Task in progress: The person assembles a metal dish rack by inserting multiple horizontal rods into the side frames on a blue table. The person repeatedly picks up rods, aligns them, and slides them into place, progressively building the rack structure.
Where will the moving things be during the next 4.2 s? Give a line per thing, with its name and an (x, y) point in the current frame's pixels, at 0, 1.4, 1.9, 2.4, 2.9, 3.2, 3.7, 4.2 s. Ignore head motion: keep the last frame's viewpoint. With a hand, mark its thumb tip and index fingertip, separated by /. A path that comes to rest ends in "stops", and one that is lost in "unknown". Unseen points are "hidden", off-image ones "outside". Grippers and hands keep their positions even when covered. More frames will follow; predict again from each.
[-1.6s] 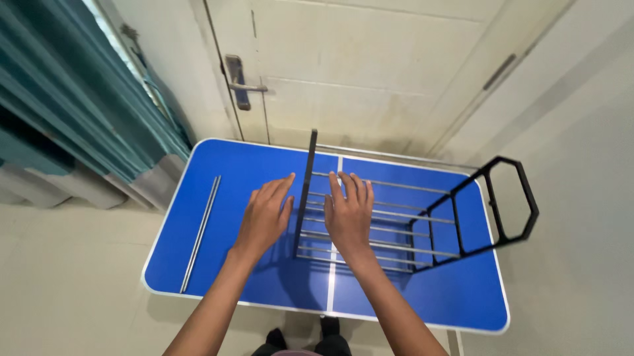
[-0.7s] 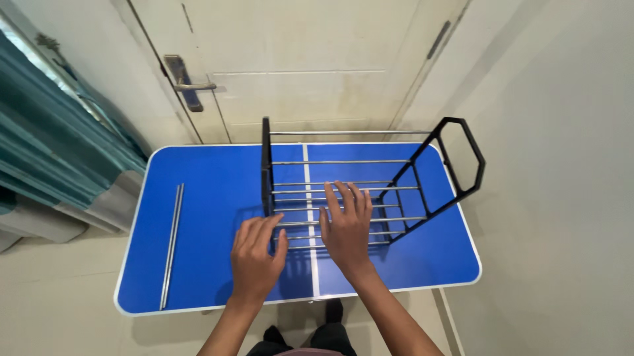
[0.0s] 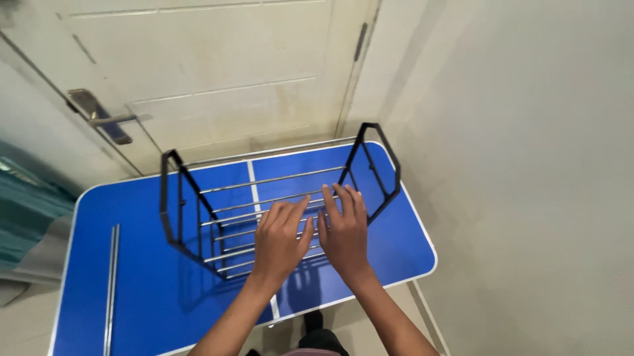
black-framed metal dish rack: (277, 203) (283, 210) (281, 210) (278, 213) (272, 214) stops
left hand: (311, 221)/(307, 197) (362, 144)/(363, 138) (363, 147)/(364, 142) (361, 148)/(363, 141) (357, 149)/(364, 140) (358, 151)/(364, 139) (370, 165)/(368, 146) (369, 206)/(367, 187)
right hand: (322, 213)/(325, 187) (377, 148)/(375, 135) (377, 143)/(375, 136) (376, 146)/(372, 137) (372, 144)/(368, 137) (373, 144)/(369, 137) (403, 157)/(400, 140) (419, 204)/(420, 183)

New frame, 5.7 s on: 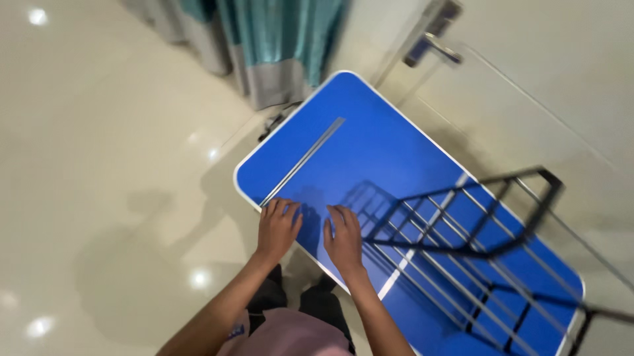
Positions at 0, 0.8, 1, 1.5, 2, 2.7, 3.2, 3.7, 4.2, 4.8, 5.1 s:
silver metal rod: (304, 162) (304, 162) (313, 149) (316, 156) (310, 187) (328, 219) (412, 256) (473, 295) (532, 309) (546, 288) (541, 284)
left hand: (300, 216)/(298, 203) (280, 197)/(280, 191) (278, 196)/(280, 189) (280, 201)/(281, 192) (252, 196)/(253, 192) (293, 213)/(295, 198) (347, 235)/(349, 221) (394, 263)/(394, 252) (424, 223)/(432, 213) (461, 215)/(466, 201) (464, 217)/(468, 204)
right hand: (328, 221)/(329, 206) (305, 190)/(303, 175) (304, 188)/(302, 174) (304, 186)/(302, 172) (307, 190)/(310, 184) (311, 217)/(314, 214) (378, 248)/(389, 248) (421, 280)/(429, 274) (493, 288)/(495, 283) (516, 259)/(522, 249) (510, 257)/(514, 247)

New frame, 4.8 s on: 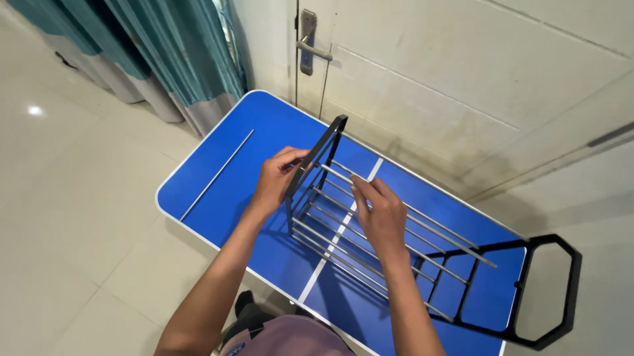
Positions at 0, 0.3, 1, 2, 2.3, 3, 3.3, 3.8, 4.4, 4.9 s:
silver metal rod: (408, 215) (404, 212) (406, 224) (389, 216) (392, 208) (392, 208) (392, 208) (392, 208) (373, 212) (398, 219)
left hand: (310, 164)/(314, 153) (311, 165)/(314, 154) (312, 168)/(315, 160) (275, 190)/(278, 179) (286, 206)/(286, 196) (355, 245)/(365, 233) (397, 264)/(409, 251) (445, 281)/(461, 264) (455, 272)/(453, 270) (496, 283)/(499, 277)
right hand: (352, 187)/(353, 176) (348, 186)/(347, 176) (343, 190)/(344, 179) (345, 206)/(352, 188) (335, 215)/(345, 199) (378, 257)/(397, 242) (413, 278)/(437, 266) (527, 337)/(526, 327) (504, 287)/(522, 265) (514, 293)/(528, 271)

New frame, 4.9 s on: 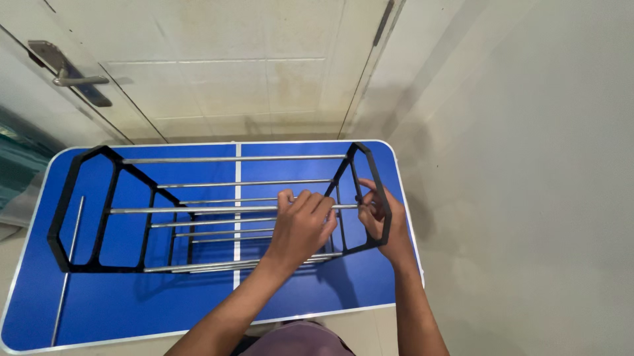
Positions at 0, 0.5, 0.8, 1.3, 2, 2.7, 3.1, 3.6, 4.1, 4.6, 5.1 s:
black-framed metal dish rack: (236, 213) (236, 213) (232, 210) (230, 209) (252, 206) stops
silver metal rod: (234, 209) (233, 204) (230, 204) (231, 204) (229, 193) stops
silver metal rod: (67, 271) (67, 271) (67, 271) (67, 271) (67, 271) (67, 271) (67, 271) (67, 271) (67, 271) (88, 243) (74, 259)
left hand: (335, 212)/(333, 206) (336, 207)/(334, 199) (334, 208)/(333, 201) (334, 207)/(330, 200) (307, 209)/(301, 190) (197, 259)/(183, 236) (120, 304)/(105, 287) (49, 323)/(36, 312) (55, 308)/(43, 300) (90, 305)/(80, 294) (59, 322)/(55, 309)
right hand: (358, 207)/(360, 182) (357, 207)/(359, 183) (350, 209)/(356, 192) (351, 207)/(355, 190) (392, 200)/(388, 184) (230, 254)/(225, 227) (143, 295)/(131, 273) (64, 330)/(53, 313) (57, 305)/(47, 292) (77, 295)/(69, 283) (68, 292)/(57, 279)

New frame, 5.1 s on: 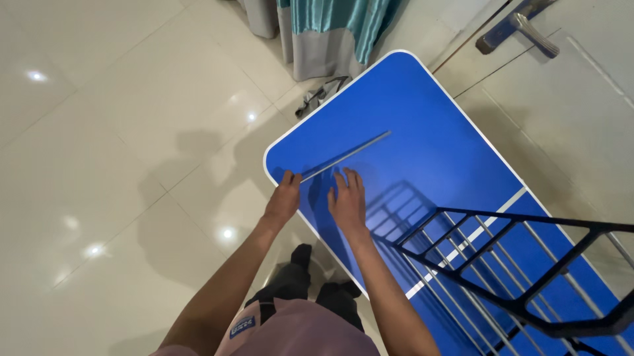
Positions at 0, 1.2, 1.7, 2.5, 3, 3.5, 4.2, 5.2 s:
silver metal rod: (342, 158) (359, 255) (451, 311) outside outside outside outside outside
left hand: (293, 191)/(299, 178) (320, 246)/(321, 233) (377, 283)/(383, 266) (477, 307)/(503, 277) (500, 305)/(521, 284) (500, 300)/(505, 283) (498, 303)/(501, 287) outside
right hand: (332, 190)/(336, 173) (347, 259)/(345, 251) (428, 310)/(430, 305) (523, 341)/(531, 330) (534, 335)/(541, 324) (540, 343)/(549, 330) (543, 352)/(549, 334) outside

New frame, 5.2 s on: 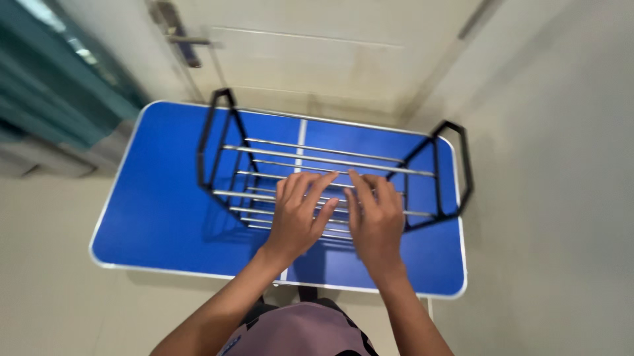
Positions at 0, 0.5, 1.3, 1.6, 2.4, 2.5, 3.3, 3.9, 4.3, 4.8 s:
black-framed metal dish rack: (327, 176) (327, 176) (327, 176) (327, 176) (327, 176) (327, 176) (317, 177) (324, 152) (322, 148) (322, 160)
silver metal rod: (328, 160) (328, 160) (328, 160) (328, 160) (328, 160) (328, 160) (316, 156) (322, 138) (321, 136) (321, 156)
silver metal rod: (322, 204) (322, 204) (330, 197) (331, 197) (317, 198) (317, 198) (311, 201) (315, 182) (315, 178) (316, 196)
left hand: (336, 202)/(334, 174) (400, 218)/(400, 201) (409, 207)/(413, 201) (407, 208)/(411, 201) (392, 211)/(391, 192) (383, 199)/(378, 181) (313, 168)/(309, 148) (317, 147)/(314, 129) (310, 138)/(314, 127) (306, 160)/(313, 148)
right hand: (348, 192)/(350, 171) (477, 215)/(490, 213) (469, 202)/(470, 200) (466, 204)/(468, 202) (445, 207)/(474, 193) (422, 204)/(442, 187) (329, 178)/(341, 152) (333, 161)/(346, 129) (338, 159)/(344, 130) (338, 166)/(342, 150)

